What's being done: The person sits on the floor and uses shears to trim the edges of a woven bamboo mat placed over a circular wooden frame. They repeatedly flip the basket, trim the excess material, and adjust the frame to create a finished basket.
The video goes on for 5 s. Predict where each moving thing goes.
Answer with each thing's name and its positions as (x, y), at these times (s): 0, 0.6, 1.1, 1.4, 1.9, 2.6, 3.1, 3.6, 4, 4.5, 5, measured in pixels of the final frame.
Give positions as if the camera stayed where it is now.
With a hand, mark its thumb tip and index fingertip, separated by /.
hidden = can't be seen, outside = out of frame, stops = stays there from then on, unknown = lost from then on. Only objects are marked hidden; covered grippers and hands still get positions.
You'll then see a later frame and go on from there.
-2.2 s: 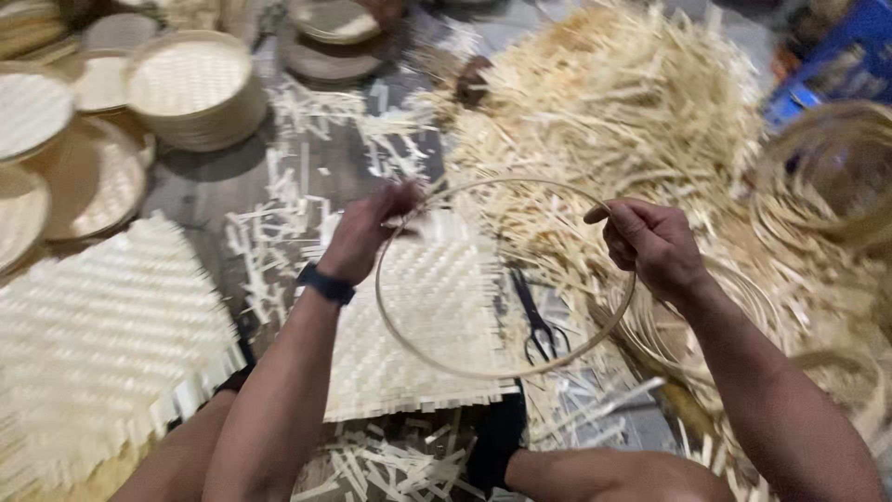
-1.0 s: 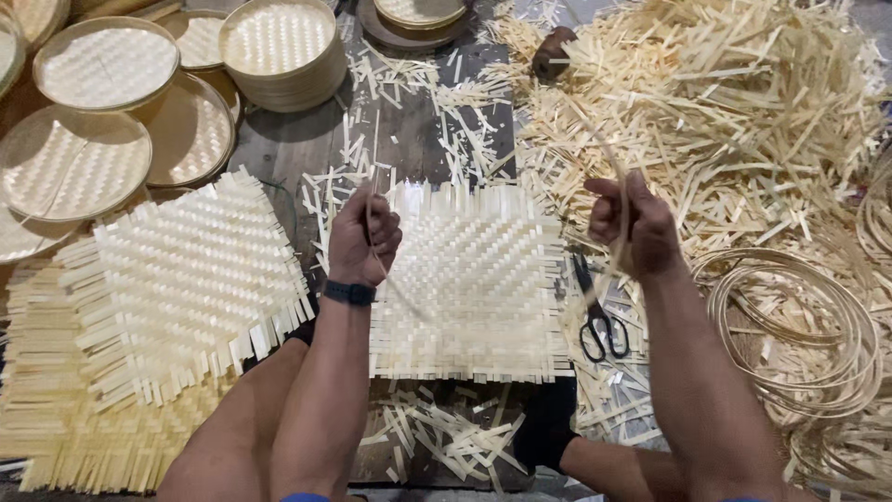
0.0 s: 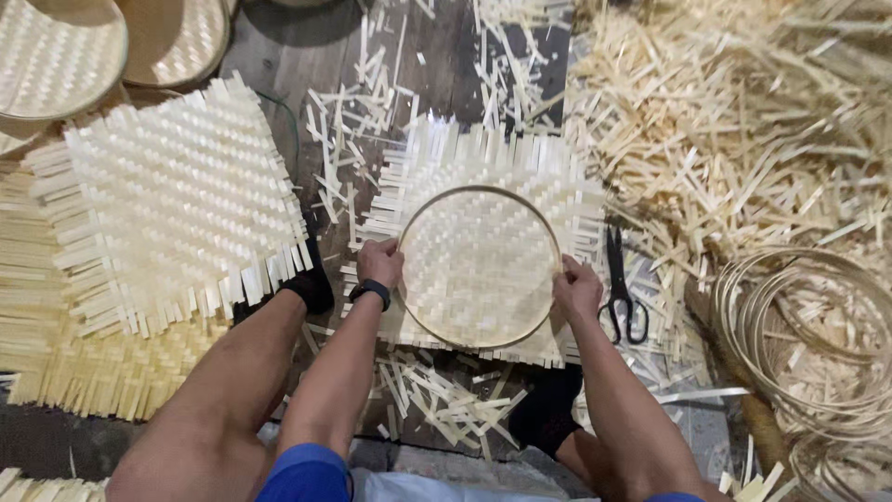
thin bamboo hoop: (479, 266) (482, 265) (478, 264) (482, 272) (482, 278) (488, 278) (481, 290) (480, 291) (472, 294) (496, 264) (468, 293)
woven bamboo mat: (481, 244) (481, 244) (481, 244) (481, 244) (481, 244) (488, 238) (486, 262) (483, 274) (474, 285) (497, 263) (469, 291)
left hand: (397, 252)/(393, 243) (405, 263)/(399, 255) (399, 265)/(398, 259) (403, 270)/(399, 265) (402, 272)/(393, 269) (486, 192)/(484, 192) (483, 197)/(469, 212) (458, 199)/(446, 212) (423, 218)/(413, 248) (379, 237)/(381, 258) (392, 257)/(399, 271)
right hand: (557, 274)/(565, 255) (563, 274)/(568, 271) (560, 275)/(567, 273) (562, 280)/(566, 279) (549, 286)/(565, 275) (482, 261)/(495, 236) (526, 204)/(535, 209) (539, 221)/(536, 243) (543, 226)/(538, 246) (693, 278)/(706, 286) (541, 301)/(548, 309)

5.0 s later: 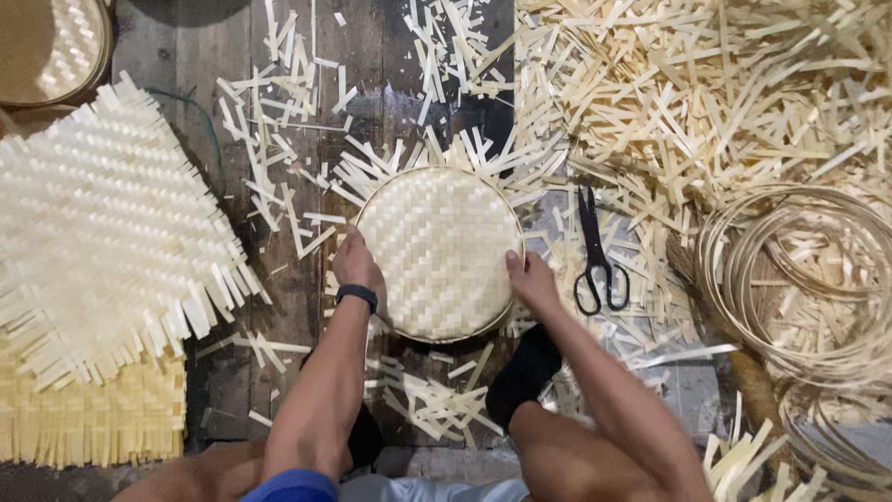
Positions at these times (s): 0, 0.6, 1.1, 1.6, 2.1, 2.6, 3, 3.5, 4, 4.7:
woven bamboo mat: (439, 251) (470, 220) (463, 256) (462, 257) (459, 253) (453, 238) (453, 240) (454, 239) (445, 249) (439, 257)
round wooden mold: hidden (470, 206) (462, 243) (462, 244) (457, 240) (448, 226) (447, 229) (449, 228) (445, 245) (441, 252)
bunch of loose bamboo strips: hidden hidden hidden hidden hidden (504, 210) (707, 201) (699, 214) (691, 225) (504, 153)
left hand: (349, 227)/(362, 240) (342, 176)/(364, 187) (413, 242)/(376, 237) (412, 241)/(362, 226) (467, 301)/(473, 263) (467, 290)/(472, 256) (469, 292)/(473, 257) (464, 292)/(472, 257) (426, 271)/(435, 264) (464, 291)/(473, 236)
right hand: (512, 255)/(522, 261) (577, 205)/(561, 207) (517, 248)/(539, 259) (553, 206)/(568, 203) (692, 125)/(688, 124) (545, 294)/(552, 290) (649, 235)/(630, 251) (749, 271)/(733, 268) (655, 259)/(651, 252) (531, 199)/(545, 196)

